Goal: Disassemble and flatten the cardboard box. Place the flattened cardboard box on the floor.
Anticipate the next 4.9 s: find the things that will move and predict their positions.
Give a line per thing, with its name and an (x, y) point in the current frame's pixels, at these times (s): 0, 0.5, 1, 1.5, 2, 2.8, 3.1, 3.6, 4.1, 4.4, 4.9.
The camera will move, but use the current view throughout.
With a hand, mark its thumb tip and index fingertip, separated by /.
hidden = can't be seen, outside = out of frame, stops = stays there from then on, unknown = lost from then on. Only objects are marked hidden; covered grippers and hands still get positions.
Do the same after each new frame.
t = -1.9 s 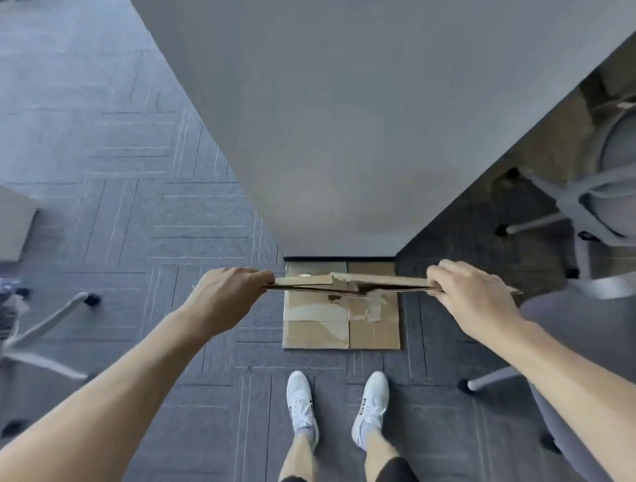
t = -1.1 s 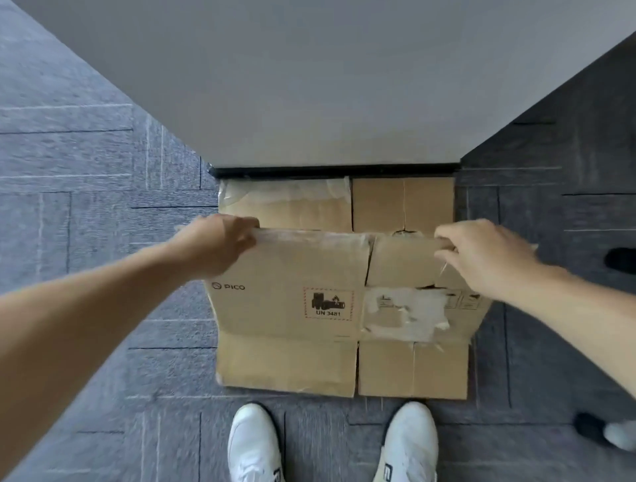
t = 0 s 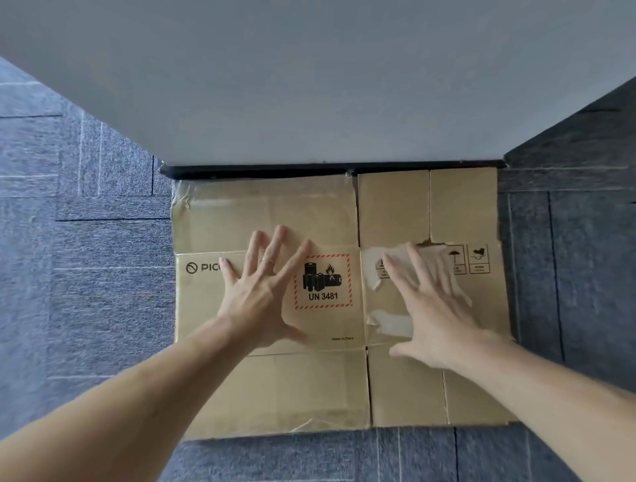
left hand: (310, 341)/(304, 236) (304, 337)/(304, 236) outside/(187, 205) unknown

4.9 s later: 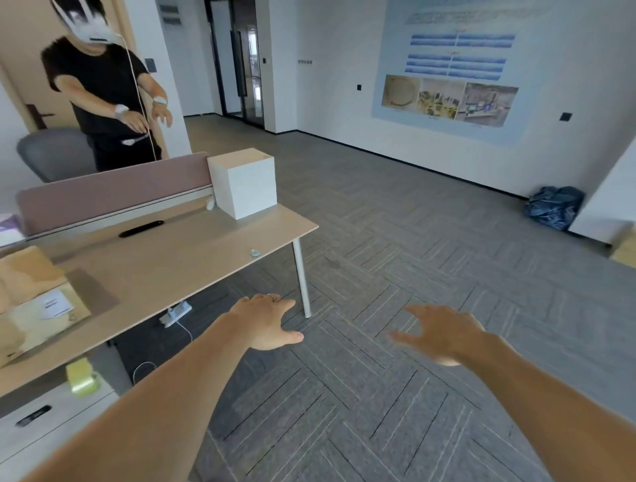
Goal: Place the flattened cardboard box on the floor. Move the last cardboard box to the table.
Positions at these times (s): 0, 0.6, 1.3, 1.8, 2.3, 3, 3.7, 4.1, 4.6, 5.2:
taped brown cardboard box: (25, 301) (25, 301) (25, 301) (25, 301) (25, 301) (20, 301) (52, 285) (122, 255) (169, 240) (175, 237)
left hand: (303, 333)/(293, 295) (257, 219)/(246, 205) (94, 227)/(75, 223) (9, 255)/outside outside outside (15, 281)/outside (88, 246)/(67, 243) (144, 232)/(124, 227) (196, 216)/(187, 210)
right hand: (385, 331)/(406, 302) (314, 204)/(326, 199) (173, 190)/(181, 186) (65, 203)/(71, 201) (1, 239)/(7, 238) (21, 258)/(16, 251) (77, 253)/(74, 242) (144, 238)/(144, 227) (194, 222)/(187, 215) (205, 220)/(197, 212)

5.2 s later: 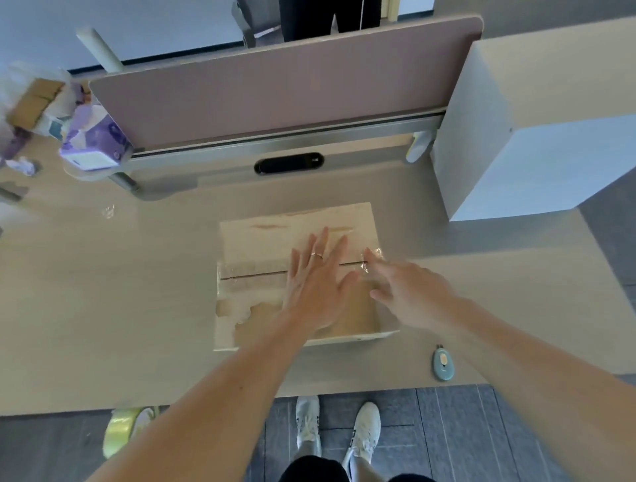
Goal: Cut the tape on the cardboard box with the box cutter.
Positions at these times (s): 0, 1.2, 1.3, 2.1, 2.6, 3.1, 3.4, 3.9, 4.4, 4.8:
small light-blue box cutter: (443, 364) (437, 348) (434, 340) (412, 262) (408, 259) (400, 253) (397, 252) (398, 254) (401, 263) (401, 264)
left hand: (355, 270)/(344, 232) (364, 270)/(349, 235) (365, 270)/(348, 235) (364, 271)/(347, 234) (382, 256)/(381, 228) (364, 273)/(377, 233) stops
right hand: (370, 285)/(364, 245) (428, 348)/(441, 347) (423, 334)/(437, 340) (408, 251)/(402, 258) (400, 250)/(398, 255) (396, 246)/(396, 248) (391, 247)/(396, 246) (395, 251)/(392, 250) (397, 258)/(395, 257) (397, 260)/(395, 260)

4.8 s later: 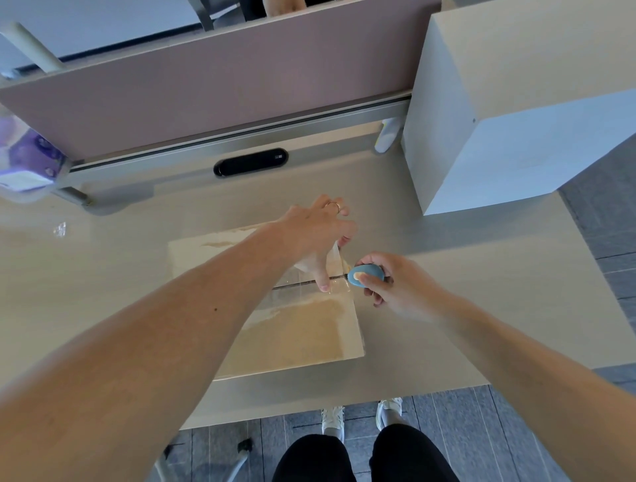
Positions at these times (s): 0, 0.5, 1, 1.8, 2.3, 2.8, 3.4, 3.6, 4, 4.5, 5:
small light-blue box cutter: (366, 275) (387, 276) (374, 290) (377, 296) (371, 295) (379, 285) (358, 275) (313, 265) (192, 278) (157, 293) (135, 315)
left hand: (326, 291)/(337, 246) (339, 347)/(361, 294) (318, 379)/(355, 316) (324, 374)/(364, 317) unknown
right hand: (359, 274)/(357, 273) (381, 278)/(377, 273) (372, 299)/(378, 277) (369, 304)/(374, 285) (366, 305)/(369, 285) (372, 290)/(376, 275) (354, 272)/(361, 267) (310, 263)/(322, 260) (247, 268)/(250, 269) (212, 268)/(219, 277) (169, 292)/(146, 278)

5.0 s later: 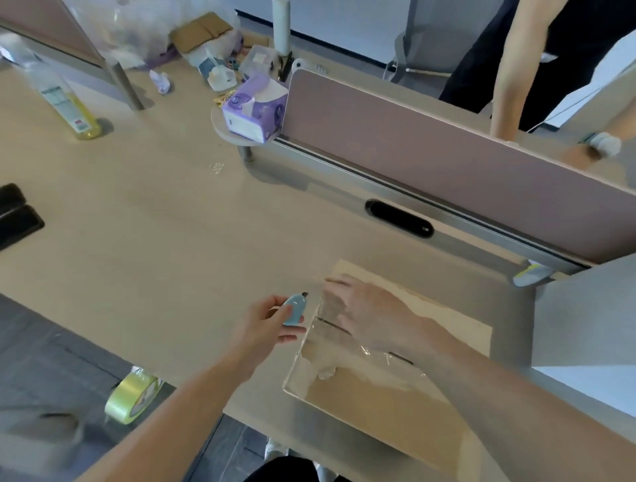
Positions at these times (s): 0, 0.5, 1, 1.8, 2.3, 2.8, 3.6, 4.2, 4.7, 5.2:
small light-blue box cutter: (293, 309) (301, 306) (301, 305) (303, 309) (295, 324) (283, 328) (285, 330) (285, 311) (302, 299) (322, 286)
left hand: (287, 307)/(298, 309) (295, 301)/(305, 301) (294, 297)/(306, 299) (298, 301)/(310, 305) (289, 319)/(303, 319) (281, 322)/(288, 320) (285, 331)/(289, 325) (288, 313)/(289, 304) (306, 310)/(302, 298) (317, 274)/(324, 291)
right hand: (340, 313)/(320, 285) (320, 296)/(323, 297) (324, 296)/(321, 295) (325, 295)/(324, 293) (328, 296)/(325, 296) (303, 423)/(290, 366) (313, 425)/(294, 369) (309, 424)/(294, 372) (306, 416)/(296, 355) (478, 422)/(485, 413)

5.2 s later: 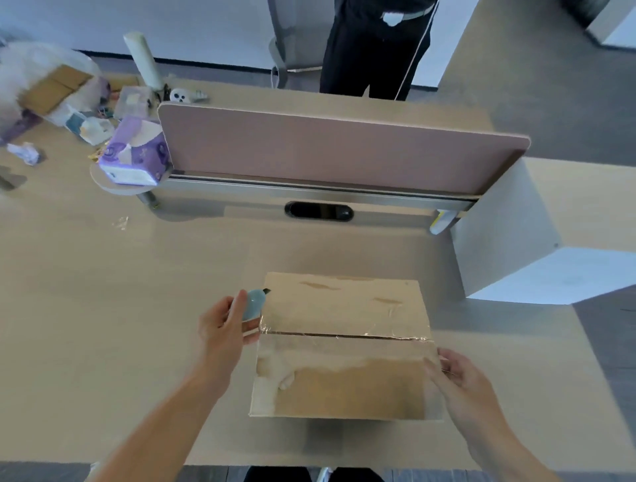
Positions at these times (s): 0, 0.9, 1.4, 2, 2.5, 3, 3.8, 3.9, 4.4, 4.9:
small light-blue box cutter: (252, 303) (426, 337) (440, 340) (428, 340) (399, 341) (426, 351) (472, 367) (479, 383) (454, 430) (452, 432)
left hand: (243, 294)/(256, 307) (422, 339)/(428, 330) (441, 338)/(442, 330) (425, 338)/(431, 331) (374, 354)/(407, 345) (218, 359)/(260, 335) (454, 383)/(455, 352) (423, 379)/(426, 349) (411, 391)/(395, 339) (413, 391)/(400, 341)
right hand: (424, 365)/(428, 355) (430, 354)/(424, 360) (435, 353)/(428, 360) (434, 355)/(430, 360) (435, 356)/(434, 361) (441, 359)/(437, 363) (474, 361)/(464, 365) (482, 380)/(473, 381) (454, 434)/(465, 434) (453, 430)/(463, 432)

